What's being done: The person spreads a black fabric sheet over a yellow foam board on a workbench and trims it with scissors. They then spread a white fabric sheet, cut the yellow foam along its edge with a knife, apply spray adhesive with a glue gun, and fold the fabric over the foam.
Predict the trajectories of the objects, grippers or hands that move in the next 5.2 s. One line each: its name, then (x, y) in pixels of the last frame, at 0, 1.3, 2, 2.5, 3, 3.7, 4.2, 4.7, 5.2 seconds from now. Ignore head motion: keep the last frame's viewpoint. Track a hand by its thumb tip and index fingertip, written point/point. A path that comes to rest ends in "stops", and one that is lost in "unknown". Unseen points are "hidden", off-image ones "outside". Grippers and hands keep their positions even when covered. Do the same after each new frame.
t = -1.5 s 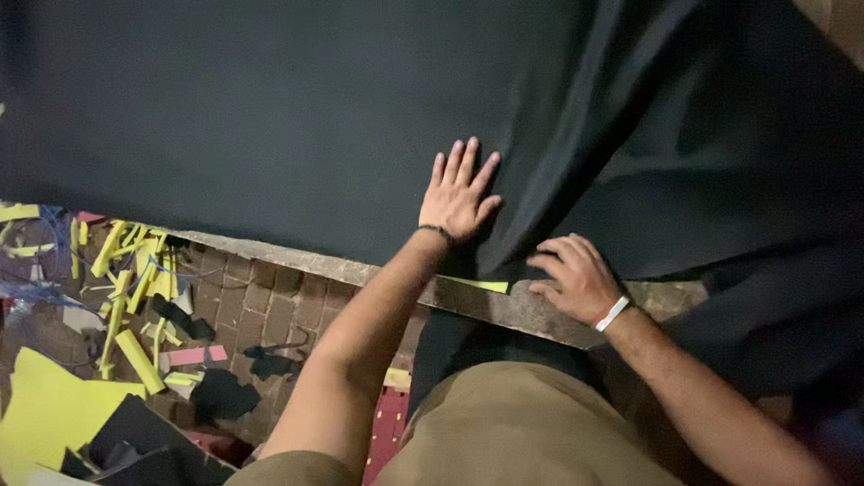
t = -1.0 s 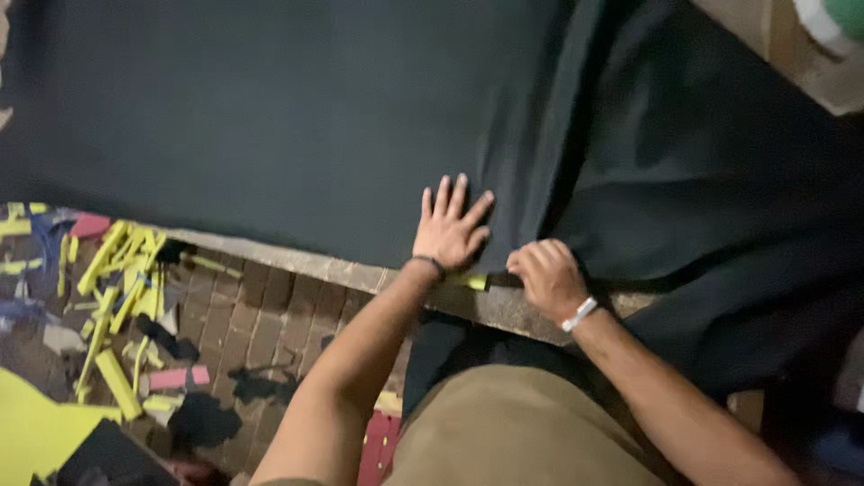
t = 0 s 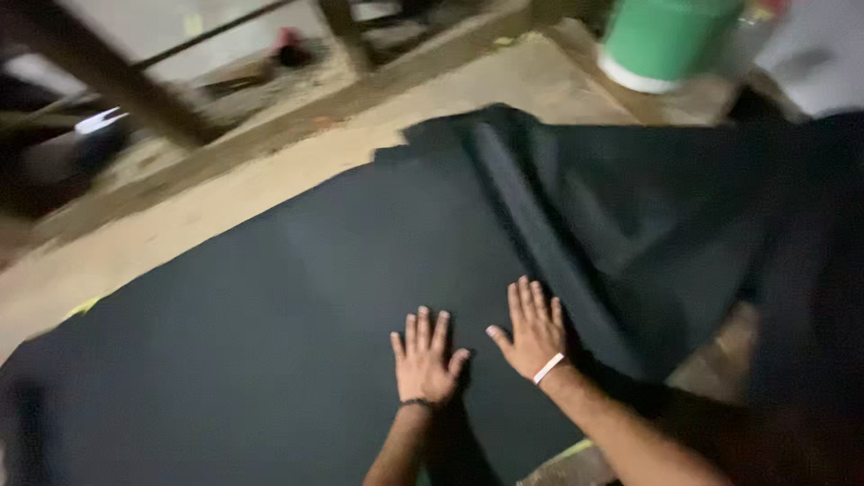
black fabric sheet: (351, 324) (351, 324) (351, 324) (351, 324) (351, 324) (351, 324) (351, 324) (290, 342) (339, 323)
left hand: (466, 349)/(441, 312) (504, 392)/(474, 356) (385, 234)/(366, 209) (378, 196)/(358, 171) (381, 251)/(361, 224) outside/(319, 470) outside (30, 476)/(20, 458) (154, 384)/(143, 351)
right hand: (491, 330)/(516, 284) (500, 373)/(524, 324) (427, 254)/(444, 216) (406, 165)/(421, 133) (460, 260)/(487, 224) (373, 402)/(368, 356) (225, 458)/(212, 411) outside (178, 368)/(182, 330)

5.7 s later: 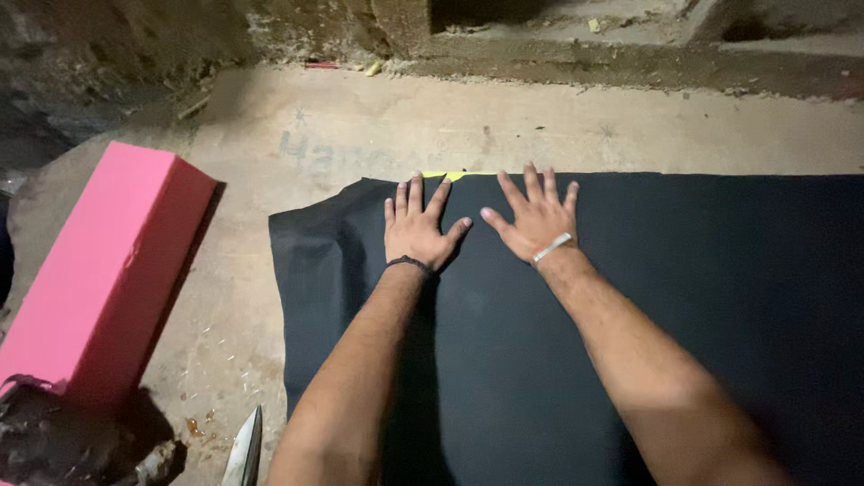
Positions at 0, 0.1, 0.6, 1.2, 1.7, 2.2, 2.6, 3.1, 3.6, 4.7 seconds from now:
left hand: (469, 221)/(446, 178) (468, 223)/(444, 180) (460, 223)/(424, 173) (474, 277)/(446, 234) (476, 451)/(447, 401) outside outside outside outside outside
right hand: (488, 215)/(505, 172) (477, 212)/(493, 171) (651, 197)/(683, 158) (511, 217)/(527, 172) (497, 394)/(490, 346) outside outside outside outside outside

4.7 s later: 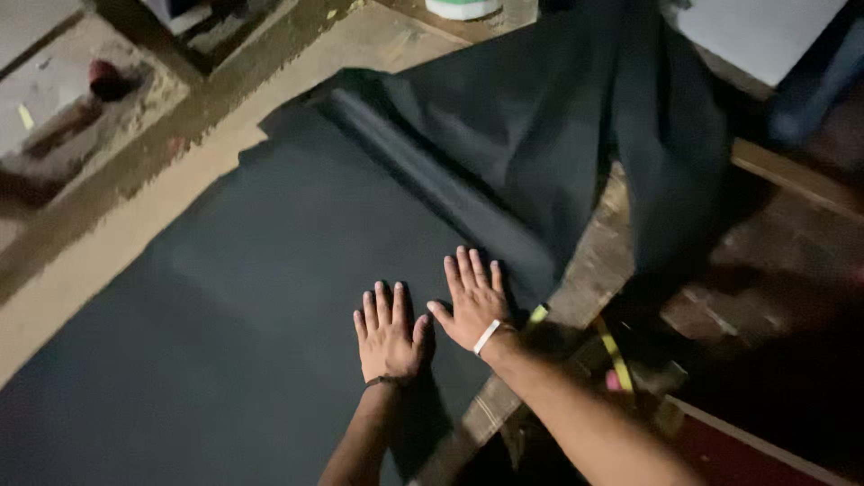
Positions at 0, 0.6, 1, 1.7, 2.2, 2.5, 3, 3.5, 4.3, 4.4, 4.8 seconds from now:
black fabric sheet: (311, 270) (311, 270) (311, 270) (311, 270) (311, 270) (311, 270) (311, 270) (311, 270) (313, 295) (316, 303) (302, 318)
large metal scissors: outside outside outside outside outside outside outside (484, 470) (597, 336) (579, 323) (508, 271)
left hand: (423, 312)/(394, 281) (359, 450)/(329, 416) outside/(244, 477) outside outside outside outside outside/(467, 473) (578, 263)/(571, 244) (575, 253)/(569, 232) (565, 238)/(560, 213)
right hand: (431, 303)/(451, 254) (414, 405)/(424, 349) outside/(323, 427) outside outside outside outside outside (618, 355)/(624, 355) (599, 351)/(608, 351) (550, 316)/(568, 313)

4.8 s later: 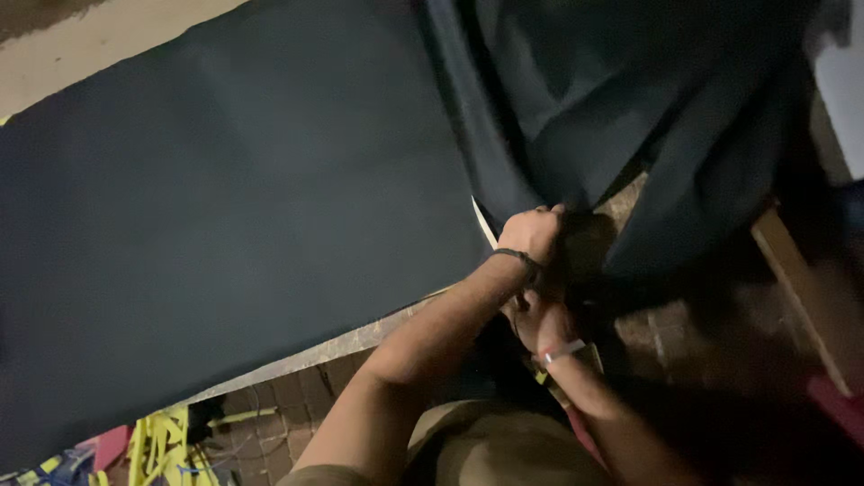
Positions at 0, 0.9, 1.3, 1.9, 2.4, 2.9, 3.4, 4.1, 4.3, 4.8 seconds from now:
black fabric sheet: (297, 189) (243, 149) (225, 182) (225, 182) (225, 182) (285, 207) (318, 199) (332, 184) (328, 188) (310, 182)
large metal scissors: (489, 236) (424, 35) outside (404, 135) (349, 261) (404, 271) (463, 257) (457, 243) (435, 247) (401, 262)
left hand: (552, 234)/(561, 210) (693, 182)/(733, 172) (675, 71)/(715, 48) (351, 217)/(330, 189) (316, 322)/(288, 314) (310, 307)/(319, 301) (340, 285)/(338, 291) (373, 274)/(380, 277) (372, 277)/(379, 279) (371, 282)/(379, 286)
right hand: (501, 290)/(519, 294) (412, 68)/(441, 86) (399, 16)/(425, 33) (416, 171)/(433, 186) (389, 276)/(406, 276) (447, 273)/(461, 268) (510, 256)/(523, 252) (500, 236)/(514, 232) (477, 246)/(489, 241) (438, 259)/(455, 251)

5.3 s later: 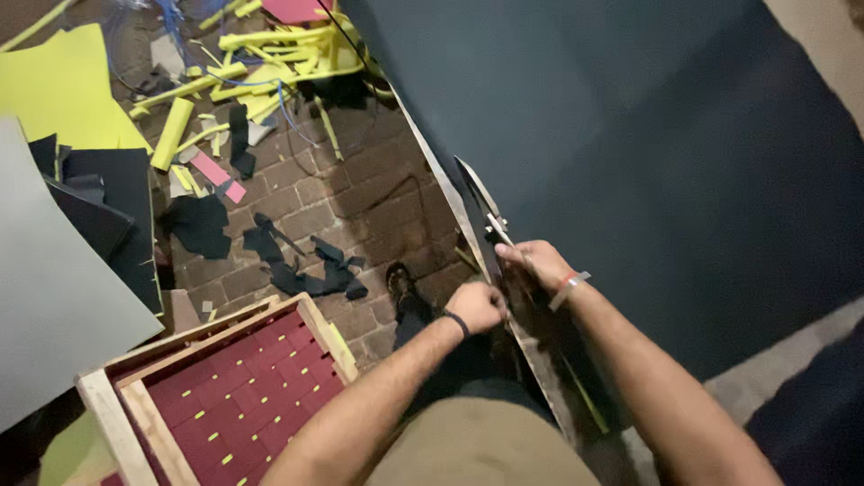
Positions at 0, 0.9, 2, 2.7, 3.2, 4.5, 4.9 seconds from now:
black fabric sheet: (621, 175) (582, 127) (557, 28) (520, 39) (531, 55) (569, 127) (582, 126)
large metal scissors: (493, 220) (479, 195) (374, 17) (389, 95) (361, 109) outside outside
left hand: (504, 312)/(501, 313) (464, 191)/(445, 202) (369, 215)/(361, 214) (341, 35)/outside outside (350, 26)/(357, 34) outside
right hand: (499, 249)/(508, 269) (483, 228)/(494, 248) (372, 42)/(385, 67) (377, 126)/(388, 149) (339, 135)/(342, 154) outside outside

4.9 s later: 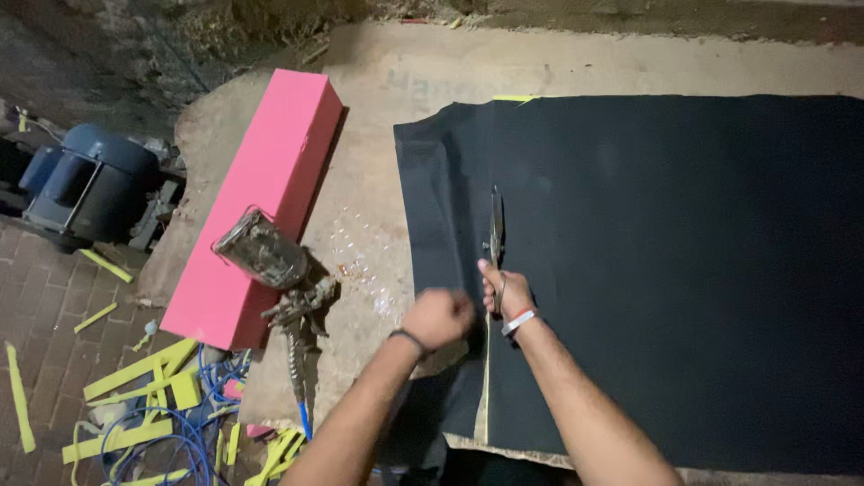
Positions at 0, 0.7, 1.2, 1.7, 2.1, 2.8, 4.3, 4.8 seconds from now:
large metal scissors: (495, 243) (493, 153) (500, 200) (537, 288) (538, 381) (517, 424) outside outside
narrow black fabric offcut: hidden (440, 224) (440, 224) (445, 258) (441, 269) (420, 326) hidden hidden
left hand: (460, 325)/(467, 315) (481, 280)/(472, 236) (478, 279)/(473, 245) (479, 304)/(478, 282) (461, 348)/(468, 330) (372, 483)/(376, 484) (680, 464)/(681, 453) (784, 444)/(784, 448)
right hand: (480, 259)/(486, 280) (476, 160)/(481, 184) (496, 234)/(502, 254) (531, 330)/(539, 353) (532, 421)/(541, 445) (522, 478)/outside outside outside

